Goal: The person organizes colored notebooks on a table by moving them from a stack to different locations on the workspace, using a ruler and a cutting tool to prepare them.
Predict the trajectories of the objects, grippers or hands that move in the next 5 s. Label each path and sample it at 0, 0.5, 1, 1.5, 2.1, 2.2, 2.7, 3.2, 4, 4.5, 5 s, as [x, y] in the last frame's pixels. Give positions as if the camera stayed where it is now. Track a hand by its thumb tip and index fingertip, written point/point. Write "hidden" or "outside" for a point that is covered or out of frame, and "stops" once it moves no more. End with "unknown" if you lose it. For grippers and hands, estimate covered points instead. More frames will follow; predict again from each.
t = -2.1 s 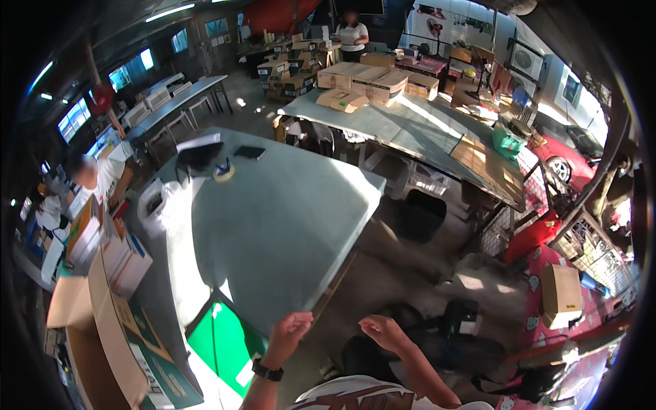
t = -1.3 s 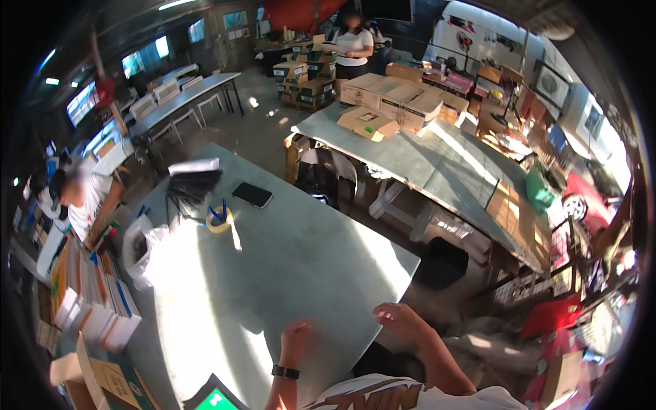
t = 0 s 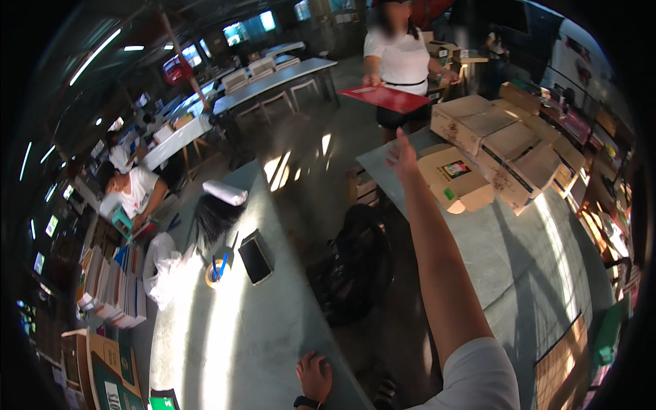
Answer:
red notebook cover: [385, 98] [421, 143] [291, 355] outside outside outside outside outside hidden hidden hidden
green notebook cover: [162, 405] [162, 405] [162, 405] outside [187, 393] [186, 389] [184, 392] [167, 392] hidden hidden hidden
left hand: [328, 365]/[323, 358] [346, 350]/[340, 341] outside outside outside outside outside unknown
right hand: [399, 129]/[399, 137] [407, 168]/[408, 158] [321, 350]/[324, 327] [194, 404]/[195, 398] [203, 401]/[200, 395] [205, 401]/[202, 395] [205, 405]/[202, 398] [185, 404]/[183, 398] outside unknown

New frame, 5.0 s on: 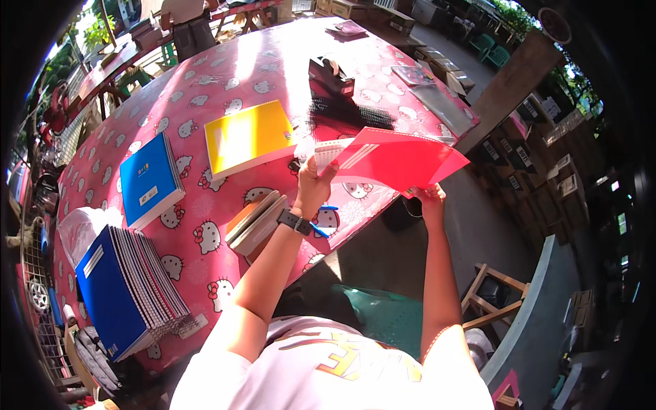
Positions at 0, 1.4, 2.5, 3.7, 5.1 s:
red notebook cover: [395, 161] [254, 206] [249, 220] [234, 214] [239, 215]
stack of white punched pages: [333, 154] [258, 213] [245, 216] [229, 207] [236, 215]
left hand: [337, 168]/[335, 156] [222, 252]/[217, 250] [164, 240]/[161, 224] [305, 182]/[297, 172] [302, 193]/[298, 181]
right hand: [413, 188]/[416, 182] [296, 194]/[288, 190] [290, 182]/[283, 187] [336, 126]/[324, 112] [329, 184]/[309, 178]

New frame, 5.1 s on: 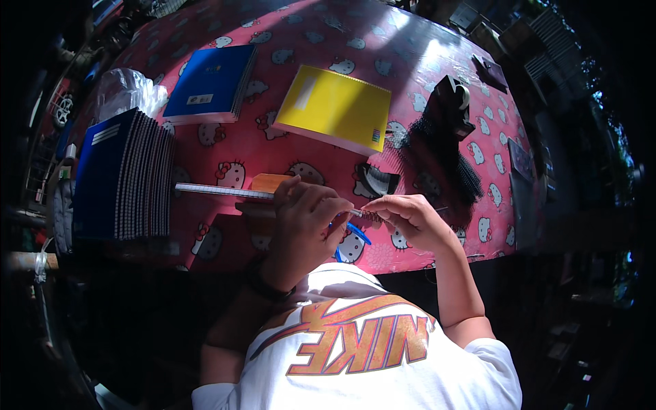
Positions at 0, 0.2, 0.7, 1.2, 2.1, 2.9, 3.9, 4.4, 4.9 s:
red notebook cover: [264, 198] [264, 201] [264, 192] [259, 197] [260, 198] [269, 197] [273, 198] [281, 212] [283, 211]
stack of white punched pages: [261, 195] [261, 197] [263, 186] [258, 190] [254, 193] [264, 186] [270, 187] [280, 202] [287, 209]
black spiral coil: [377, 217] [378, 216] [384, 226] [380, 226] [363, 215] [375, 203] [356, 199] [366, 237] [369, 241]
black rubber pad: [377, 180] [377, 180] [373, 182] [365, 185] [385, 204] [355, 182] [327, 180] [345, 214] [348, 200]
left hand: [345, 218]/[350, 207] [351, 225]/[357, 208] [359, 220]/[355, 209] [356, 218]/[351, 212] [334, 215]/[318, 209] [342, 209]/[316, 199] [312, 204]/[290, 195] [323, 228]/[303, 211] [320, 235]/[299, 216]
right hand: [378, 227]/[364, 208] [375, 220]/[367, 193] [382, 187]/[391, 170] [357, 204]/[367, 166] [447, 201]/[371, 204] [386, 188]/[358, 174] [339, 179]/[326, 175] [387, 211]/[339, 209] [363, 222]/[348, 198]

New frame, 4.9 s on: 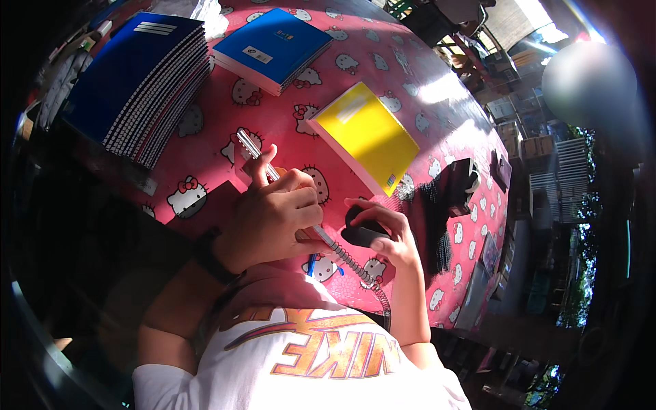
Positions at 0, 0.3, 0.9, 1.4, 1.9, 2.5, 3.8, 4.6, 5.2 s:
red notebook cover: [297, 210] [297, 203] [306, 211] [303, 216] [296, 207] [298, 215] [304, 195] [284, 167] [288, 161]
stack of white punched pages: [302, 210] [306, 195] [314, 198] [314, 204] [312, 199] [316, 200] [308, 184] [292, 149] [291, 143]
black spiral coil: [364, 275] [363, 254] [361, 240] [346, 235] [329, 217] [330, 214] [313, 184] [299, 144] [296, 140]
black rubber pad: [364, 231] [378, 239] [345, 201] [332, 191] [321, 178] [323, 170] [373, 157] stops
blue-handled cutting pliers: [324, 266] [324, 266] [324, 266] [324, 266] [324, 266] [324, 266] [324, 266] [314, 236] [272, 240]
wooden slotted stand: [263, 201] [263, 201] [263, 201] [263, 201] [263, 201] [263, 201] [263, 201] [272, 190] [276, 184]
left hand: [321, 249]/[313, 223] [324, 232]/[316, 204] [324, 220]/[326, 170] [314, 218]/[312, 136] [271, 167]/[269, 129] [258, 157]/[255, 124] [257, 203]/[244, 177] [264, 188]/[251, 178] [255, 196]/[241, 188]
right hand: [369, 256]/[355, 225] [397, 250]/[356, 229] [380, 221]/[346, 201] [347, 197]/[327, 184] [335, 192]/[319, 172] [335, 174]/[302, 153] [364, 204]/[377, 191] [317, 250]/[317, 223] [296, 248]/[291, 211]

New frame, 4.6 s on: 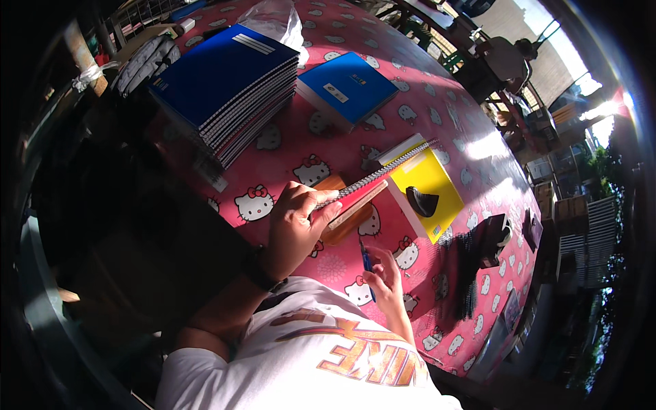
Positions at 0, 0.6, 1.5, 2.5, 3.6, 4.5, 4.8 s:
red notebook cover: [364, 191] [366, 187] [370, 187] [216, 33] [222, 68] [227, 69] [227, 69]
black rubber pad: [422, 201] [422, 201] [422, 201] [422, 201] [420, 199] [386, 303] [386, 303]
blue-handled cutting pliers: [366, 258] [346, 245] [358, 250] [398, 267] [409, 280] stops
wooden slotted stand: [343, 210] [345, 207] [345, 207] [345, 207] [345, 207] [359, 210] [351, 205]
left hand: [337, 207]/[330, 196] [329, 212]/[317, 203] [321, 222]/[323, 209] [139, 66]/[140, 62] [240, 97]/[241, 73] [326, 208]/[350, 191] [324, 210]/[338, 187]
right hand: [364, 273]/[367, 250] [352, 264]/[357, 230] [359, 263]/[353, 239] [386, 252]/[402, 235] [417, 200]/[434, 190] [403, 203]/[413, 193] [403, 200]/[410, 193]

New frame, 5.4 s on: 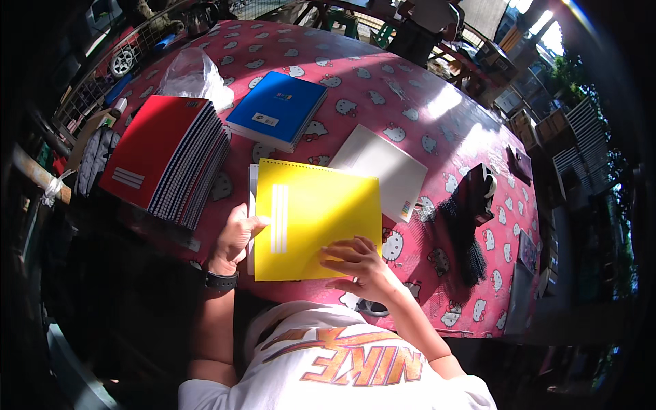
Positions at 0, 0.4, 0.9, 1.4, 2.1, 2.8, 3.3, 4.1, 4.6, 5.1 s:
yellow notebook: [316, 220] [357, 196] [343, 199] [325, 203] [281, 222] [277, 212] [271, 212] [268, 215] [272, 223] [274, 212]
black spiral coil: hidden hidden hidden hidden [423, 234] [384, 244] [375, 253] [372, 253] [367, 262] [368, 252]
left hand: [264, 214]/[273, 208] [276, 225]/[284, 194] [264, 207]/[267, 180] [243, 198]/[243, 179] [208, 170]/[218, 167] [354, 250]/[353, 224] [344, 251]/[346, 239] [337, 253]/[340, 253] [331, 265]/[329, 268] [348, 248]/[348, 242]
right hand: [336, 276]/[330, 251] [376, 240]/[381, 219] [370, 226]/[375, 211] [355, 236]/[357, 221] [429, 235]/[433, 232] [388, 258]/[380, 238] [378, 252]/[373, 240] [374, 256]/[367, 243] [368, 266]/[358, 258] [374, 261]/[365, 241]

